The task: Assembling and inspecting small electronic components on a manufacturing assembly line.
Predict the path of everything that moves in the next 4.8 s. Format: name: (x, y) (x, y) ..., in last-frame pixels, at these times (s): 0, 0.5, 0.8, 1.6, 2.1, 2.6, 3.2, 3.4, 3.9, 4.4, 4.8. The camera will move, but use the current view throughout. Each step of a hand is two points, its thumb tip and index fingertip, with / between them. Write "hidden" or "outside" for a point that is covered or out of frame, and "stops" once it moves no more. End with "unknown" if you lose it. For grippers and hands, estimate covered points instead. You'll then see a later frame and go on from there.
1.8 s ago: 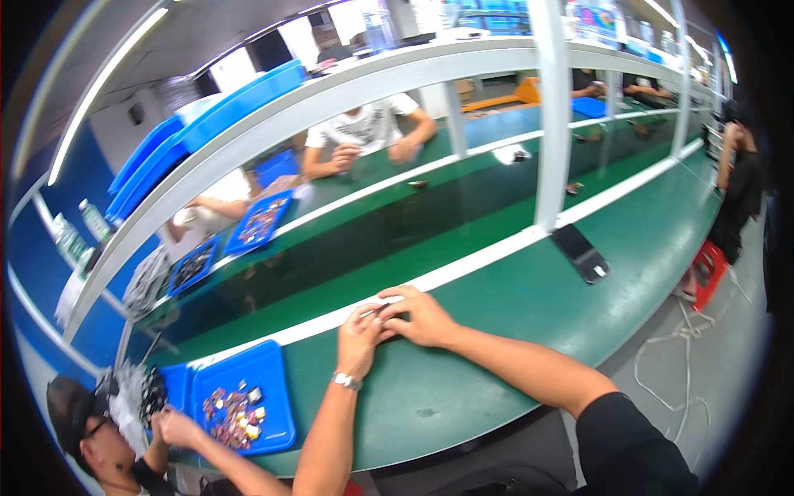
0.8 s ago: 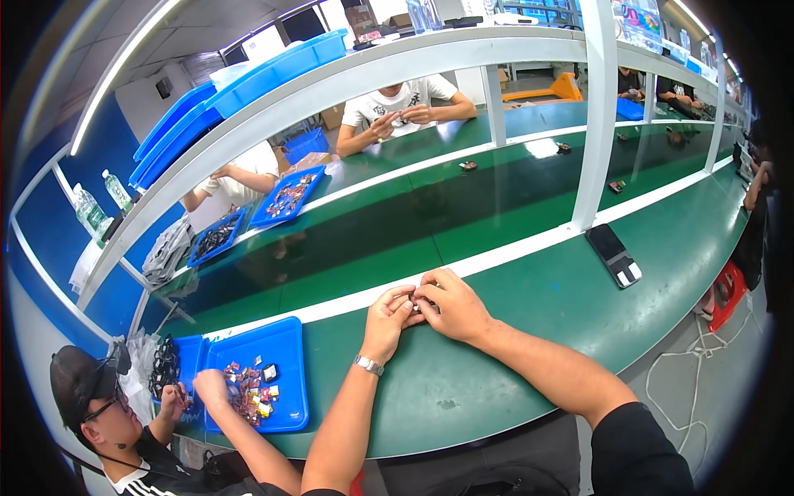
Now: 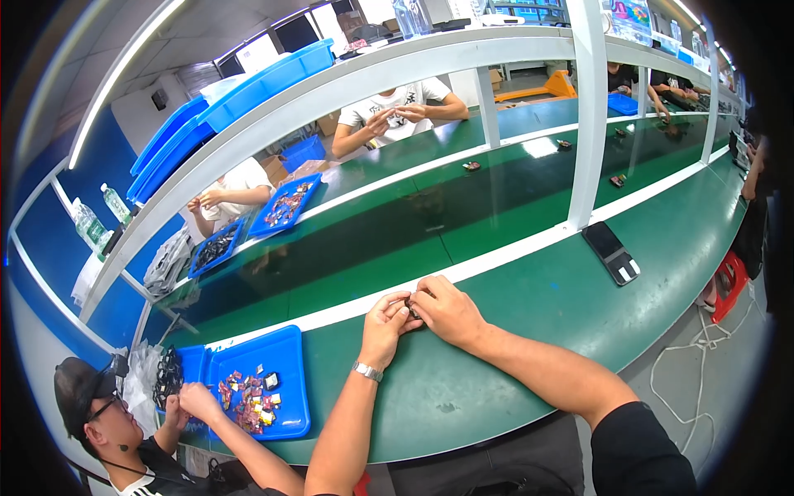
small black electronic module with yellow battery: (412, 309) (419, 306) (425, 312) (424, 316) (427, 325) stops
left hand: (406, 307)/(409, 295) (411, 308)/(412, 297) (413, 311)/(415, 305) (412, 312)/(413, 308) (416, 322)/(418, 322) stops
right hand: (416, 307)/(419, 302) (425, 312)/(427, 307) (423, 309)/(423, 307) (424, 313)/(421, 311) (425, 322)/(422, 320) (424, 321)/(423, 320) (423, 322)/(422, 319) (424, 320)/(423, 317) (425, 320)/(424, 319) stops

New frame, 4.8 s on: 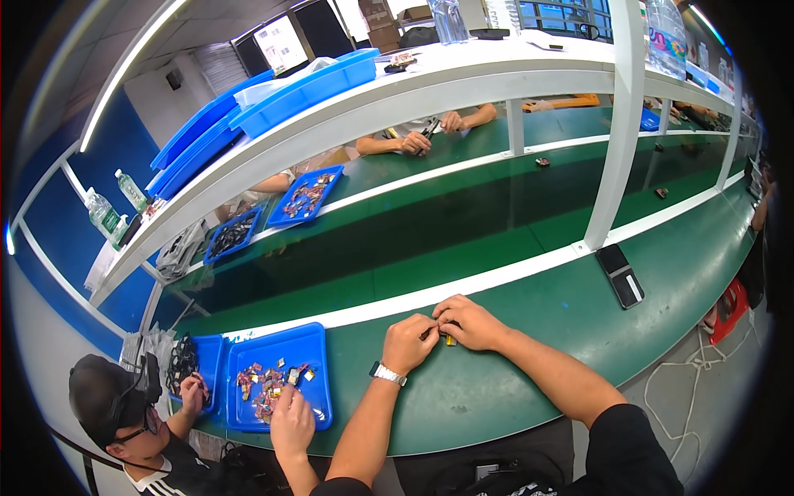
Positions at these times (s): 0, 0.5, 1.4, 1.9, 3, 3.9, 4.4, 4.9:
clear plastic bag of small parts: (282, 82) (282, 82) (282, 82) (294, 78) (311, 67) (291, 64) (262, 45) (286, 79)
left hand: (436, 327)/(435, 325) (428, 320)/(427, 319) (225, 125)/(223, 125) (242, 113)/(244, 108) (298, 78)/(300, 78) (271, 62)/(265, 77) (251, 50)/(245, 63) (266, 107)/(263, 111)

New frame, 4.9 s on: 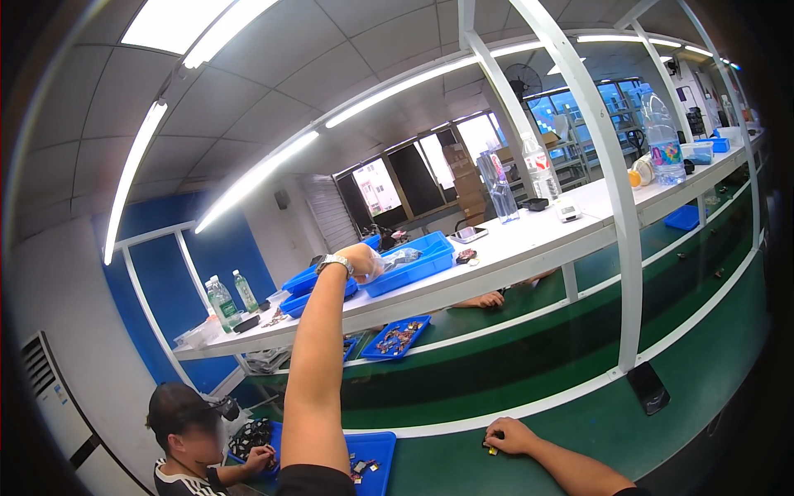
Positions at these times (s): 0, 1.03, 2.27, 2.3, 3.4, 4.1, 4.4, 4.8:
clear plastic bag of small parts: (392, 260) (394, 259) (381, 260) (380, 260) (391, 236) (365, 263) stops
left hand: (376, 273)/(374, 275) (372, 268)/(373, 269) (360, 261)/(355, 270) (359, 261)/(354, 271) (373, 212)/(372, 216) (317, 273)/(320, 277) (457, 418)/(459, 423) (474, 438)/(476, 440)

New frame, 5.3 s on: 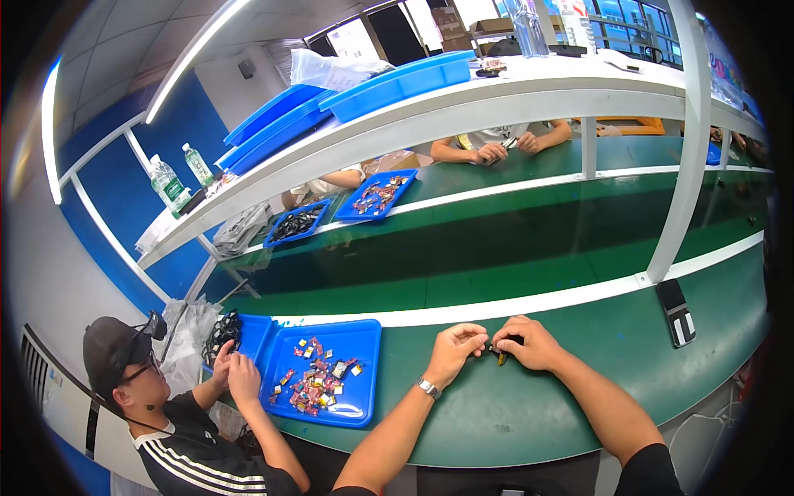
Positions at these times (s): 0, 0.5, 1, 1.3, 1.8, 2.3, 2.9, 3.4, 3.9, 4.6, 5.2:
clear plastic bag of small parts: (337, 71) (337, 71) (352, 70) (389, 56) (398, 60) stops
left hand: (483, 336)/(485, 332) (324, 136)/(328, 97) (320, 59)/(321, 59) (374, 32)/(369, 29) (390, 44)/(403, 29) (474, 322)/(471, 306) (478, 342)/(476, 322) (477, 339)/(474, 322) (476, 337)/(470, 319) (478, 338)/(471, 322) (480, 339)/(478, 327)

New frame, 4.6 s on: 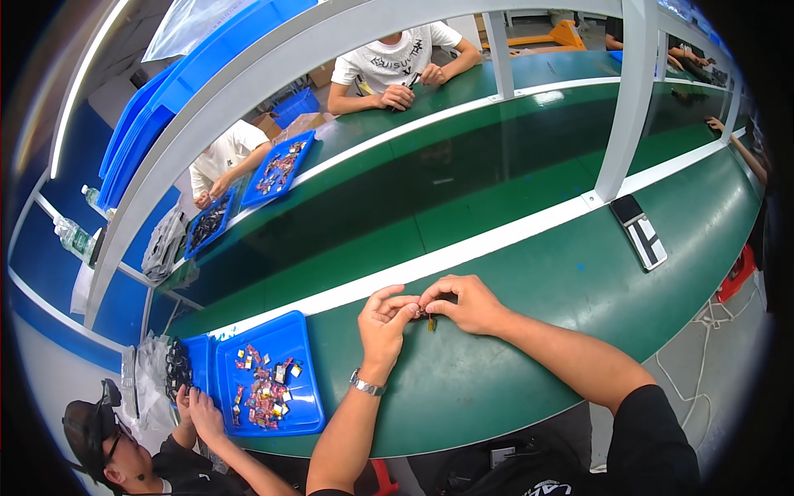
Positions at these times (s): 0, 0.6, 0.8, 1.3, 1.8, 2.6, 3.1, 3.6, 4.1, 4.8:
left hand: (413, 305)/(401, 288) (416, 305)/(410, 292) (415, 306)/(408, 291) (415, 307)/(408, 289) (417, 309)/(411, 292) (413, 309)/(407, 293) (416, 312)/(409, 296) (416, 309)/(409, 294) (414, 310)/(409, 292) (424, 312)/(424, 292)
right hand: (430, 307)/(425, 304) (429, 308)/(426, 303) (429, 307)/(427, 304) (431, 307)/(427, 304) (431, 309)/(427, 307) (428, 310)/(424, 306) (429, 312)/(425, 311) (429, 308)/(427, 306) (430, 309)/(427, 306) (444, 319)/(439, 316)

